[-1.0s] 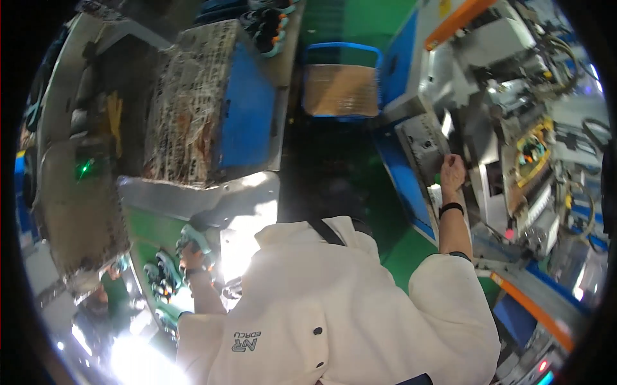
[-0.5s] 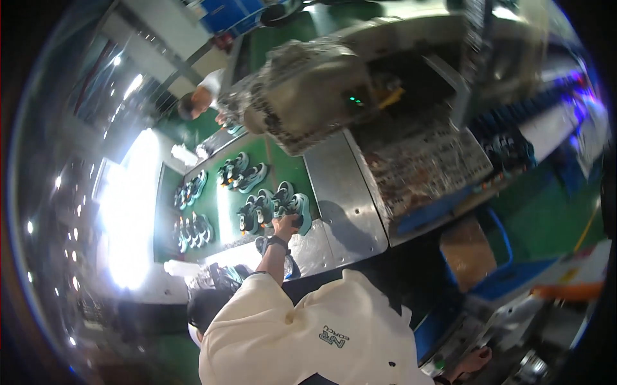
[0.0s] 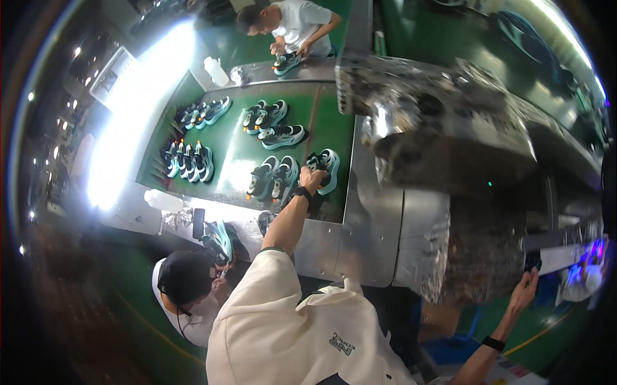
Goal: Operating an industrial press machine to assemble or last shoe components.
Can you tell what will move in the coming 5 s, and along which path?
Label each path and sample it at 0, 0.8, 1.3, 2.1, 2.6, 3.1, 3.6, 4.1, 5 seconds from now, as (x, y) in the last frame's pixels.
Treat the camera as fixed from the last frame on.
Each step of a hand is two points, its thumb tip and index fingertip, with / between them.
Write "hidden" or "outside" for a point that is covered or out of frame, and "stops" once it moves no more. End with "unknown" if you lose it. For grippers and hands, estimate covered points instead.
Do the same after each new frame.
black and mint sneaker: (328, 170) (292, 113) stops
black and mint sneaker: hidden hidden outside (559, 121) (496, 285) (512, 276) outside outside outside
left hand: (325, 173)/(315, 172) (296, 124)/(285, 122) (334, 7)/outside (503, 105)/(547, 73) (469, 278)/(498, 237) (481, 276)/(496, 230) outside outside outside
right hand: (530, 275)/(534, 271) (527, 232)/(527, 237) (523, 276)/(517, 283) (529, 269)/(542, 256) (482, 306)/(514, 287) (500, 295)/(523, 286) outside outside outside

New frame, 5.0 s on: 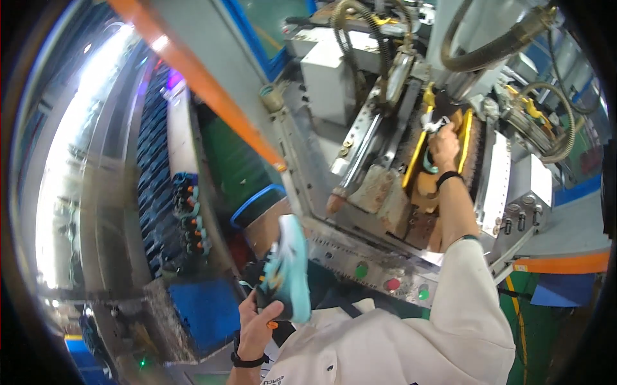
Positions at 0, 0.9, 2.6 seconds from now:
black and mint sneaker: (285, 272) (247, 381) outside
left hand: (281, 304)/(277, 286) (260, 368)/(264, 368) unknown
right hand: (434, 133)/(446, 127) (351, 237)/(348, 230) (156, 298)/(145, 288)

